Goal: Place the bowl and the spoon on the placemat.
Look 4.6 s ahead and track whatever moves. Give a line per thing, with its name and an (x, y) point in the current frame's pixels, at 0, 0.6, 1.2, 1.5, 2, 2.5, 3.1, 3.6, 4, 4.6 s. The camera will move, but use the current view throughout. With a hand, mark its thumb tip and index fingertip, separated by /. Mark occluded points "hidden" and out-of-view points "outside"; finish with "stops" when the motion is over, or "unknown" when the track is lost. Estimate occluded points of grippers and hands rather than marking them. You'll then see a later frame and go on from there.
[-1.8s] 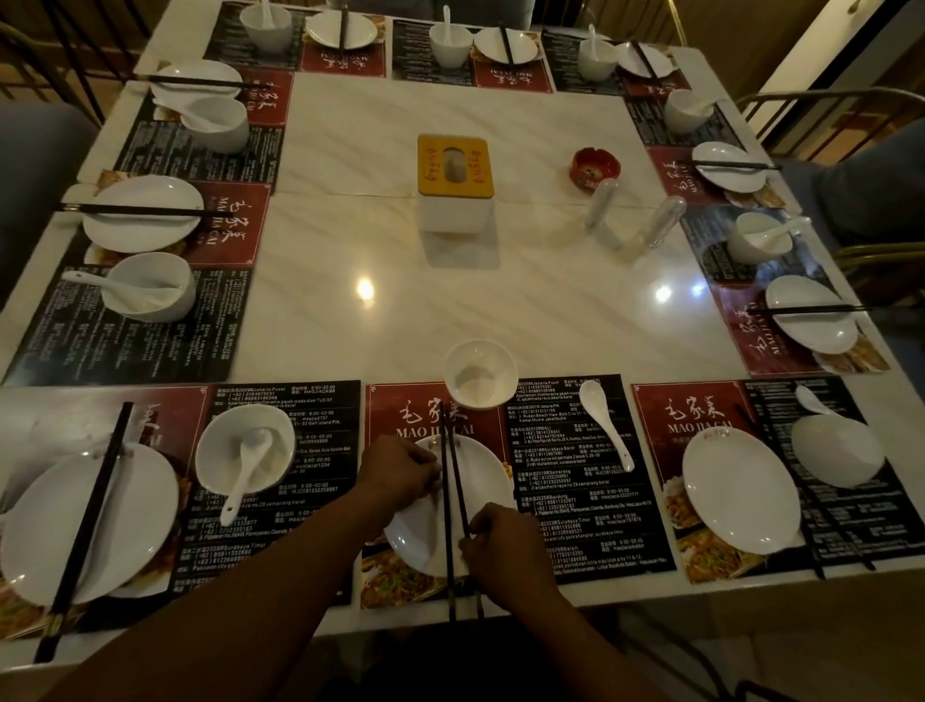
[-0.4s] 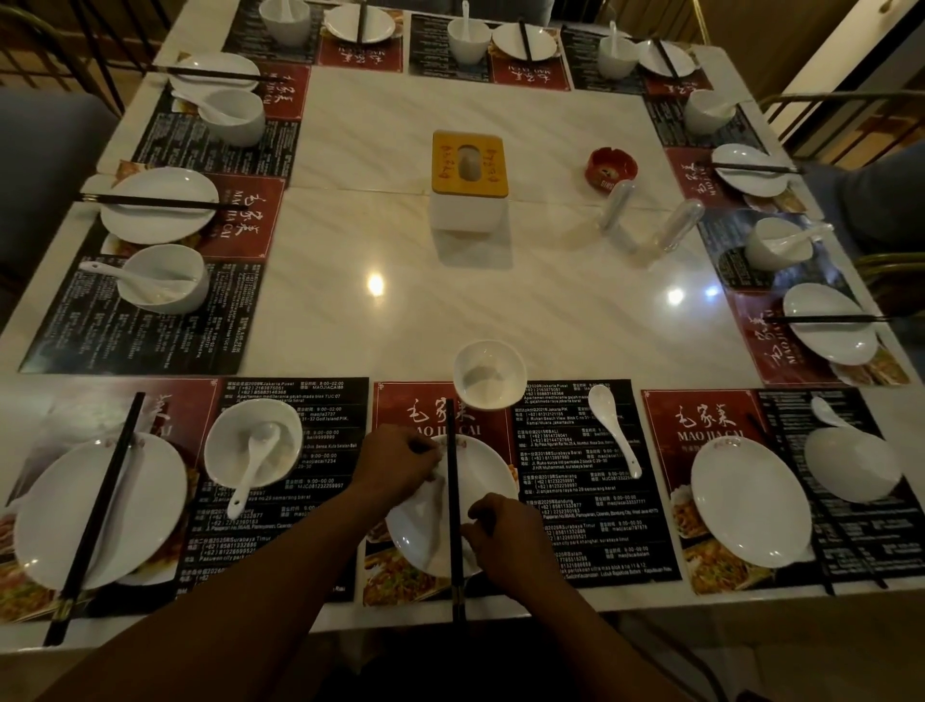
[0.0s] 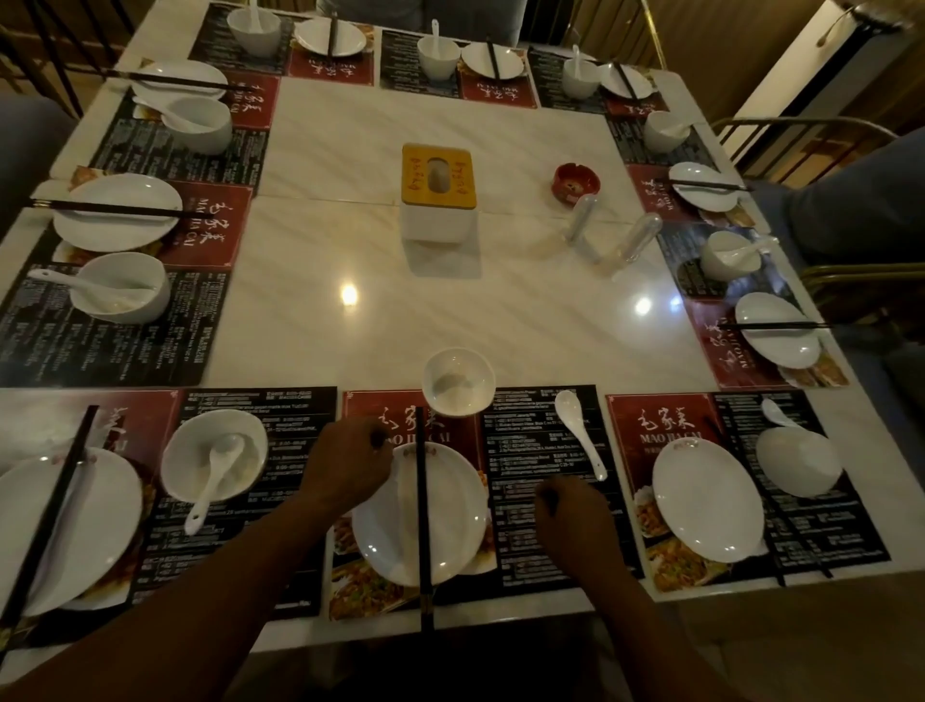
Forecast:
small white bowl: (458, 382) (461, 382) (525, 416) (545, 454) stops
white ceramic spoon: (580, 430) (580, 430) (580, 430) (580, 430) (580, 430) (575, 420) (578, 454) (560, 469) (556, 469) (552, 469)
left hand: (390, 441)/(392, 439) (447, 402)/(438, 399) (501, 423)/(494, 422) (520, 462)/(512, 459) (520, 462)/(510, 454) (519, 458)/(503, 436) (519, 456)/(511, 436) (514, 453)/(511, 433) (521, 454)/(517, 428) (521, 460)/(519, 426)
right hand: (538, 500)/(534, 503) (519, 403)/(519, 396) (561, 420)/(550, 412) (579, 454)/(567, 442) (579, 450)/(569, 437) (591, 460)/(585, 445) (591, 480)/(594, 465) (566, 489)/(584, 477) (572, 473)/(588, 467) (575, 477)/(581, 464)

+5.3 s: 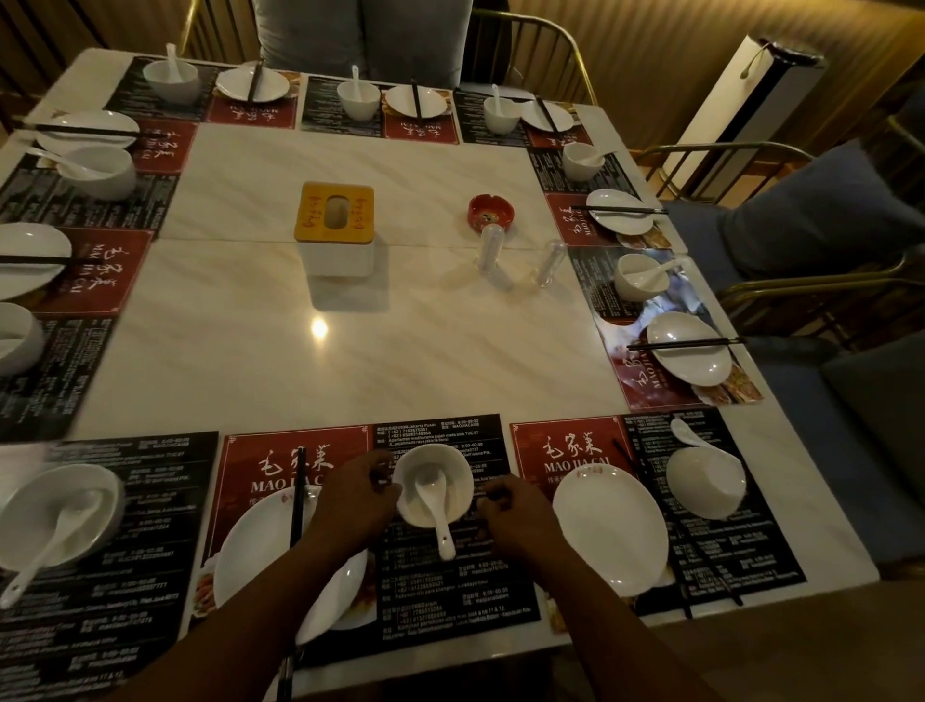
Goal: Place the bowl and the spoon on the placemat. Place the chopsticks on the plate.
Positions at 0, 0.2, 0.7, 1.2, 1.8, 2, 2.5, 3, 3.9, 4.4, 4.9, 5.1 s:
black chopstick: (669, 536) (669, 536) (669, 536) (669, 536) (669, 536) (669, 536) (659, 508) (597, 527) (601, 532) stops
black chopstick: (679, 521) (679, 521) (679, 521) (679, 521) (679, 521) (679, 521) (679, 521) (665, 515) (613, 532) stops
left hand: (400, 487)/(393, 452) (437, 460)/(434, 428) (595, 473)/(592, 459) (562, 517)/(558, 484) (601, 496)/(589, 471) (636, 489)/(627, 470) (675, 492)/(652, 483) (610, 517)/(594, 506) (609, 526)/(599, 518) stops
right hand: (478, 501)/(480, 489) (550, 487)/(546, 481) (722, 475)/(723, 450) (708, 489)/(701, 443) (714, 536)/(722, 536) (685, 572)/(697, 561) (695, 567)/(707, 570) (698, 556)/(695, 547) (627, 554)/(623, 549) stops

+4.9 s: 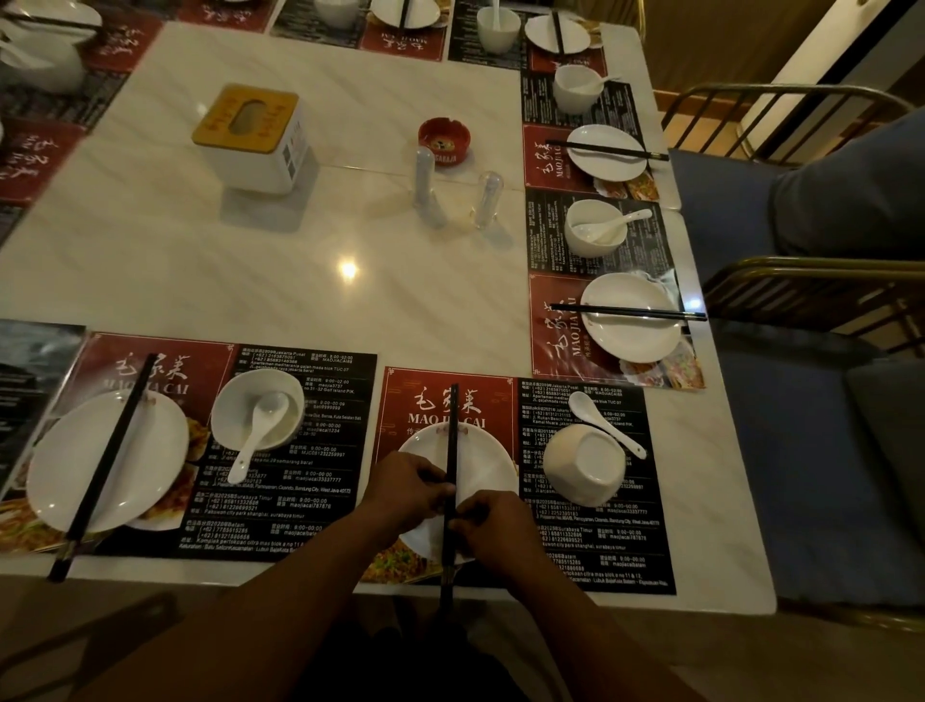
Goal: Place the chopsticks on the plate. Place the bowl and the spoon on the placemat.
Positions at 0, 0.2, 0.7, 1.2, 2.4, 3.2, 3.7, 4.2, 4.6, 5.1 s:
white ceramic spoon: (603, 423) (603, 423) (603, 423) (603, 423) (603, 423) (603, 423) (603, 423) (611, 409) (626, 462) (610, 476)
left hand: (450, 492)/(447, 483) (449, 492)/(448, 483) (446, 482)/(444, 480) (453, 427)/(456, 416) (559, 444)/(551, 452) (552, 433)/(545, 437) (555, 428)/(547, 424) (522, 411)/(517, 401) (495, 419)/(491, 401) (475, 429)/(474, 409)
right hand: (455, 523)/(454, 516) (455, 522)/(453, 512) (461, 512)/(464, 511) (580, 483)/(617, 440) (614, 459)/(617, 440) (603, 449)/(599, 427) (618, 424)/(610, 433) (627, 437)/(630, 437) (625, 490)/(631, 481) (594, 483)/(612, 492)

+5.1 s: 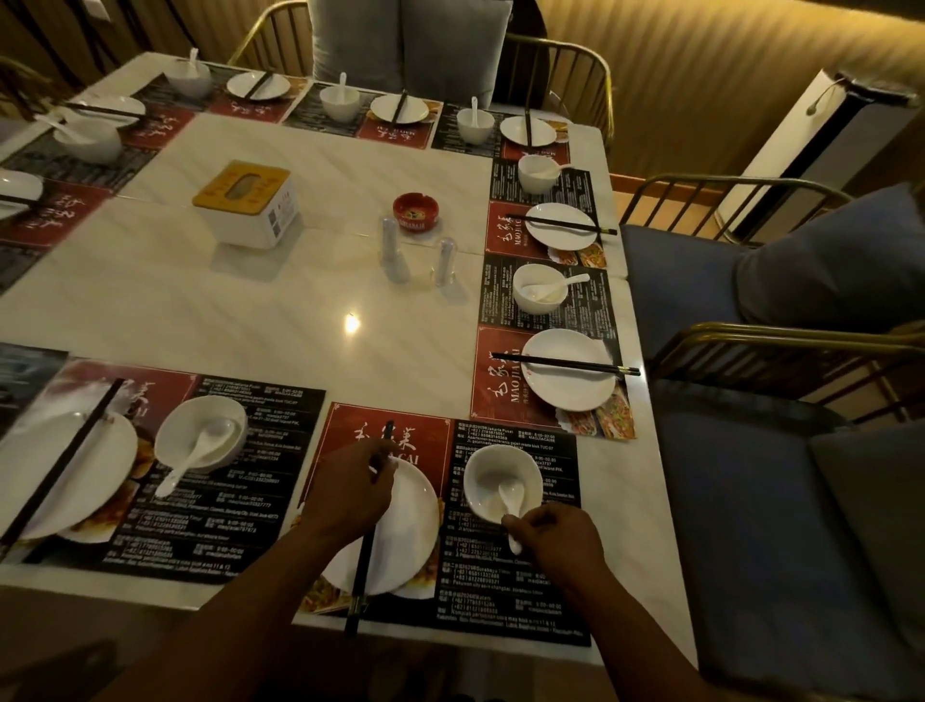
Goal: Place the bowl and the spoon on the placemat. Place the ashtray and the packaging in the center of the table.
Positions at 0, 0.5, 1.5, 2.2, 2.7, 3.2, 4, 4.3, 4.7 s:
white ceramic spoon: (513, 510) (507, 503) (495, 488) hidden hidden hidden hidden hidden hidden
red ashtray: (415, 211) (415, 211) (415, 211) (415, 211) (409, 211) (327, 224) stops
clear plastic toothpick holder: (389, 239) (389, 239) (389, 239) (389, 239) (389, 239) (389, 239) (389, 239) (387, 238) (393, 218)
left hand: (393, 459)/(396, 441) (384, 459)/(387, 437) (349, 367)/(346, 346) (337, 261)/(332, 235) (336, 271)/(327, 244) (313, 257)/(305, 223) (329, 260)/(326, 239) (336, 269)/(329, 246) (340, 275)/(329, 247)
right hand: (503, 518)/(521, 529) (500, 523)/(535, 519) (465, 356)/(465, 355) (397, 195)/(416, 182) (389, 218)/(421, 194) (316, 243)/(336, 203) (385, 242)/(389, 212) (376, 251)/(392, 224) (383, 232)/(405, 210)

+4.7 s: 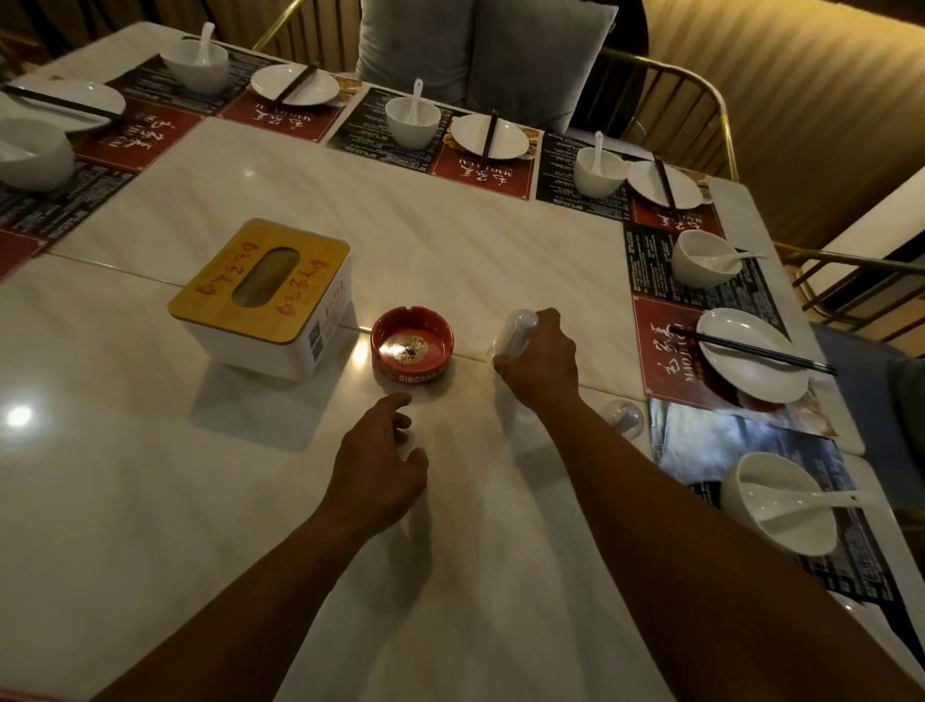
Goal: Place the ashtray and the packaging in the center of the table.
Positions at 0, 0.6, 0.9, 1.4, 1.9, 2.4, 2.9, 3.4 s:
clear plastic toothpick holder: (620, 423) (620, 423) (606, 432) (507, 375) stops
left hand: (425, 448)/(406, 390) (429, 448)/(406, 388) (441, 458)/(430, 400) (420, 471)/(410, 406) (415, 470)/(403, 403) (420, 470)/(405, 401) (425, 472)/(408, 402) (424, 477)/(406, 408)
right hand: (494, 360)/(531, 322) (563, 363)/(606, 314) (581, 454)/(625, 405) (489, 396)/(519, 371) (487, 396)/(513, 373) (481, 388)/(510, 365) (477, 394)/(509, 364) (479, 402)/(515, 362)

